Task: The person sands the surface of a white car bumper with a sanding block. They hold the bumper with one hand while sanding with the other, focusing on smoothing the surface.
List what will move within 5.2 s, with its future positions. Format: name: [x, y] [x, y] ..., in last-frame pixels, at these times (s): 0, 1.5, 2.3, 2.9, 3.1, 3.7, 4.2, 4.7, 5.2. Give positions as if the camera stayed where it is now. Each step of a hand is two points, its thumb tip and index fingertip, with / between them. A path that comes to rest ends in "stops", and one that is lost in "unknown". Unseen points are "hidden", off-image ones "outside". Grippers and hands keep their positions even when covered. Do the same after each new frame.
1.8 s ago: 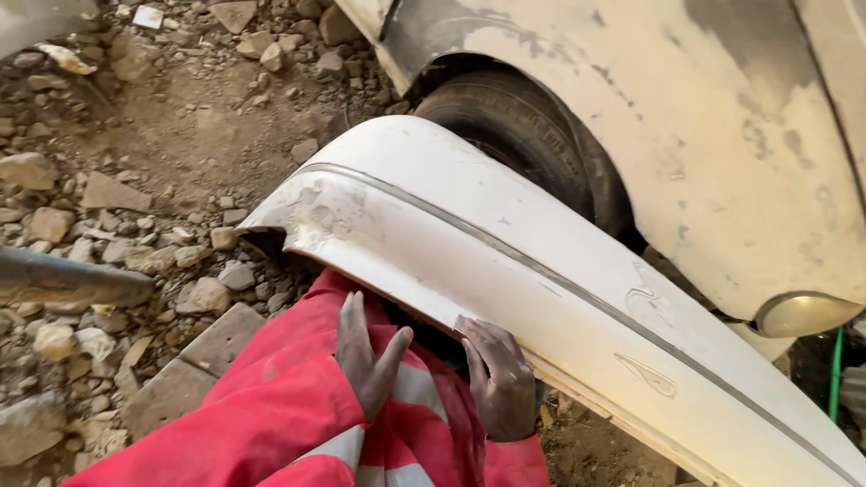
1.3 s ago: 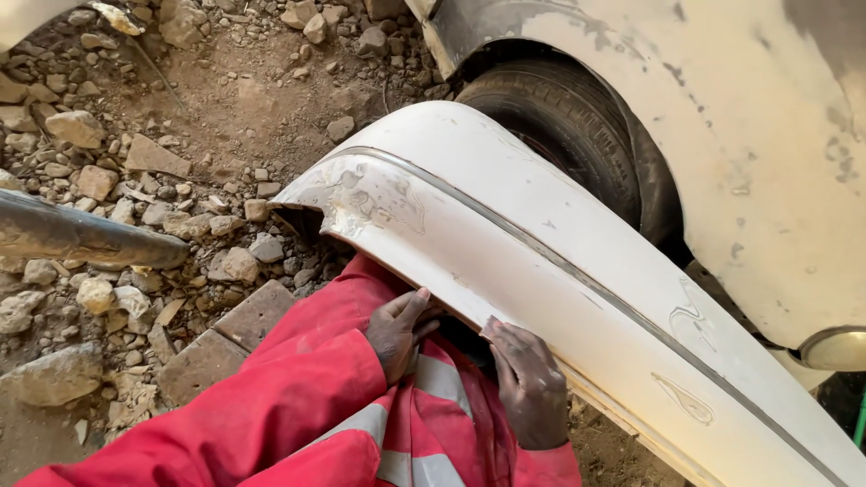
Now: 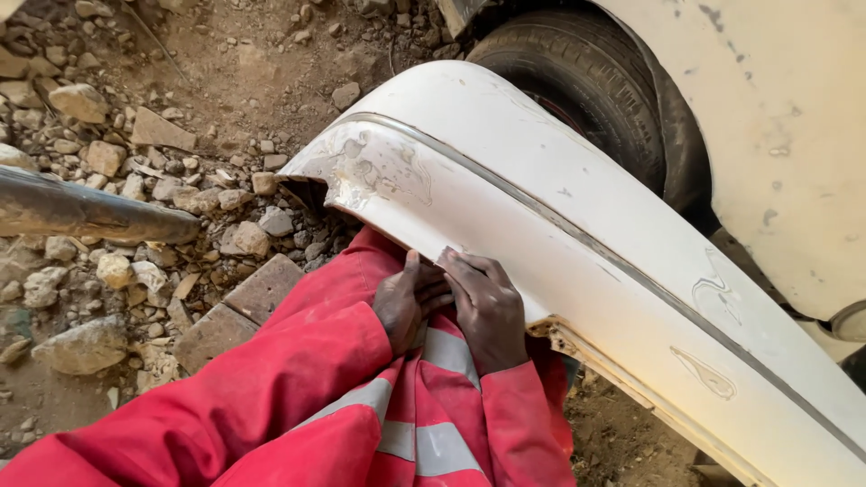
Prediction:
small folded sandpaper piece: [448, 257] [486, 292] [448, 255] [451, 266] [433, 256] [423, 250] [431, 253] [444, 270] [461, 283]
left hand: [429, 250]/[449, 267] [408, 247]/[447, 263] [413, 248]/[441, 269] [413, 243]/[443, 268] [416, 242]/[447, 264] [415, 240]/[447, 257] [412, 236]/[451, 253] [408, 236]/[448, 256] [406, 242]/[453, 262]
right hand: [445, 273]/[442, 261] [486, 306]/[483, 285] [449, 271]/[445, 260] [451, 279]/[449, 268] [436, 271]/[433, 259] [428, 267]/[425, 256] [434, 266]/[432, 255] [442, 284]/[438, 271] [463, 298]/[452, 274]

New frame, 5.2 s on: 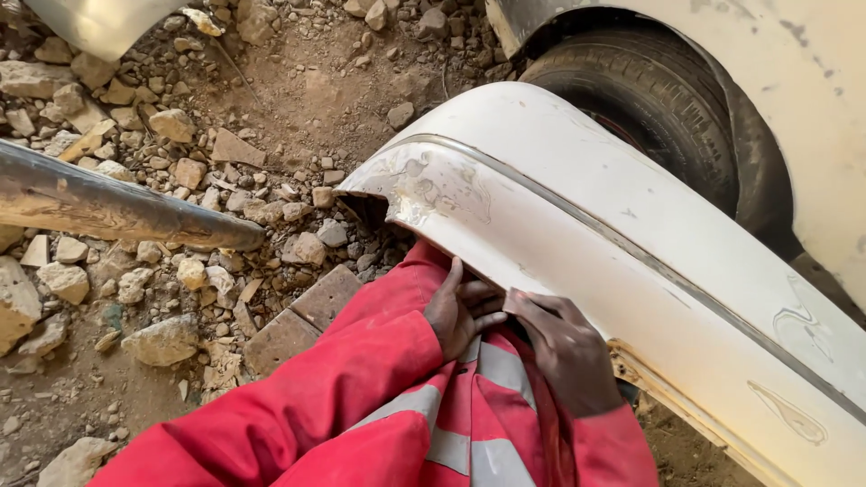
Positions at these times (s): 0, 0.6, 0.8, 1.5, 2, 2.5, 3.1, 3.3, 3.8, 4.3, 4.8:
small folded sandpaper piece: [513, 302] [481, 281] [501, 291] [487, 284] [490, 298] [495, 286] [497, 286] [509, 295] [486, 281] [453, 255] [459, 267]
right hand: [515, 316]/[504, 292] [487, 295]/[478, 281] [500, 305]/[494, 291] [490, 299]/[482, 279] [492, 309]/[481, 291] [501, 303]/[498, 278] [508, 299]/[500, 288] [522, 309]/[507, 290] [496, 298]/[486, 284] [467, 273]/[458, 259] [465, 281]/[458, 270]

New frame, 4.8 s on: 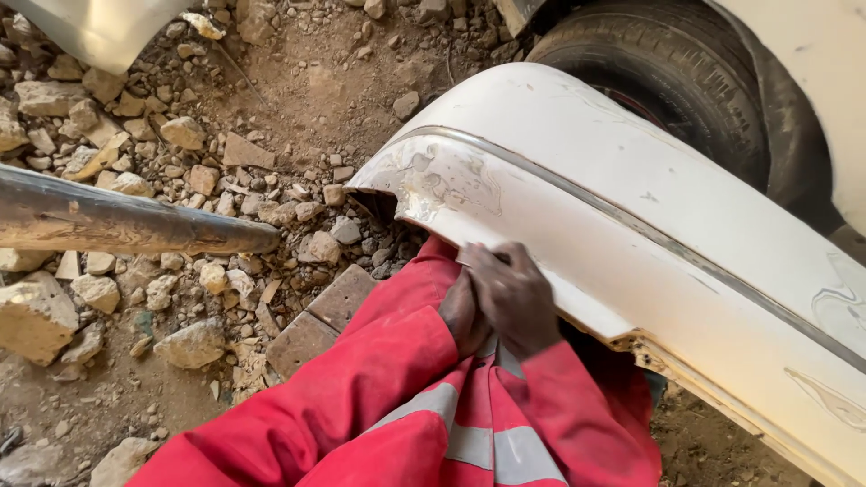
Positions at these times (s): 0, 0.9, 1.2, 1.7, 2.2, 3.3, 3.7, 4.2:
small folded sandpaper piece: [468, 256] [459, 241] [489, 262] [497, 267] [463, 250] [450, 236] [486, 264] [435, 228]
right hand: [475, 270]/[467, 258] [473, 257]/[462, 247] [492, 276]/[485, 261] [505, 284]/[493, 267] [471, 268]/[462, 256] [462, 252]/[453, 240] [490, 277]/[486, 267] [445, 237]/[440, 234]

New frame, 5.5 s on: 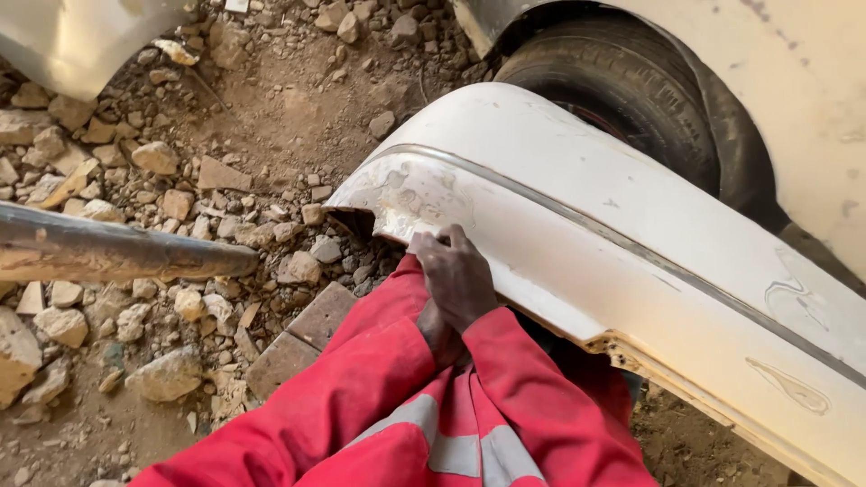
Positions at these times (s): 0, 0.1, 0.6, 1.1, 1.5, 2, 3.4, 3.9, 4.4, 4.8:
small folded sandpaper piece: [418, 243] [441, 255] [434, 241] [455, 269] [387, 257] [576, 325] [574, 327] stops
left hand: [457, 258]/[497, 266] [452, 258]/[491, 267] [451, 252]/[492, 257] [449, 273]/[478, 265] [453, 289]/[483, 281] [502, 318]/[487, 303] [450, 317]/[437, 247] [424, 284]/[386, 230] [431, 282]/[403, 224] [434, 289]/[415, 229]
right hand: [431, 254]/[424, 251] [447, 273]/[437, 262] [436, 257]/[431, 249] [456, 284]/[454, 273] [392, 265]/[392, 263] [580, 346]/[584, 327] [587, 341]/[590, 328] stops

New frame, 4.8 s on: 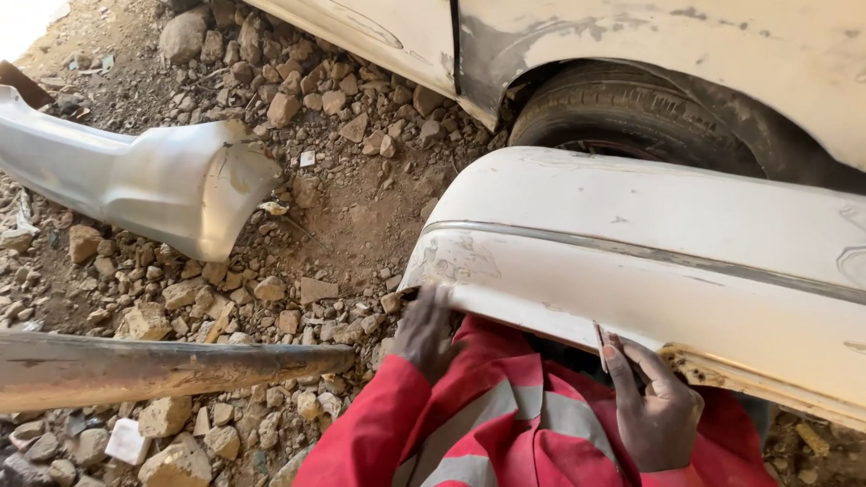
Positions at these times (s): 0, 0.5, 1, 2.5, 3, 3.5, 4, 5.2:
small folded sandpaper piece: [601, 345] [602, 340] [599, 326] [502, 321] [508, 324] [539, 333] [525, 327] [476, 307]
left hand: [473, 337]/[442, 288] [485, 352]/[462, 296] [512, 339]/[519, 337] [488, 312]/[533, 316] [485, 314]/[533, 319] [479, 310]/[539, 317] [480, 315]/[535, 320] [491, 322]/[533, 323]
right hand: [613, 352]/[620, 341] [614, 349]/[620, 338] [608, 347]/[602, 333] [517, 334]/[502, 325] [530, 335]/[508, 325] [555, 348]/[538, 338] [545, 339]/[521, 327] [492, 317]/[474, 309]

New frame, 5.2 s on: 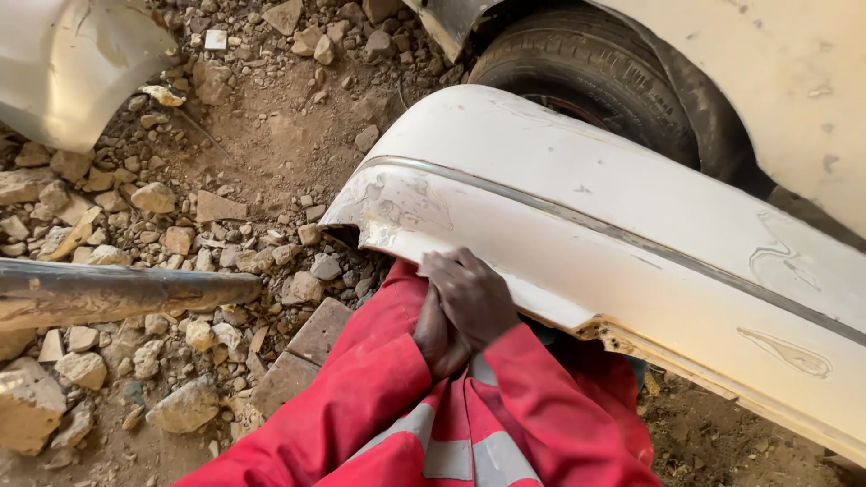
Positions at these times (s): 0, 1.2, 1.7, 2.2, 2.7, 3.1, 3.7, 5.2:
small folded sandpaper piece: [429, 265] [432, 260] [518, 301] [430, 249] [538, 294] [536, 305] [534, 295] [629, 329]
left hand: [434, 278]/[475, 284] [433, 272]/[483, 282] [425, 269]/[483, 280] [467, 282]/[517, 297] [432, 267]/[478, 278] [444, 259]/[489, 269] [432, 271]/[483, 285] [581, 397]/[583, 316]
right hand: [445, 278]/[427, 267] [440, 276]/[431, 267] [524, 318]/[514, 306] [438, 268]/[431, 264] [541, 307]/[536, 287] [536, 316]/[537, 297] [534, 308]/[532, 293] [638, 343]/[645, 338]

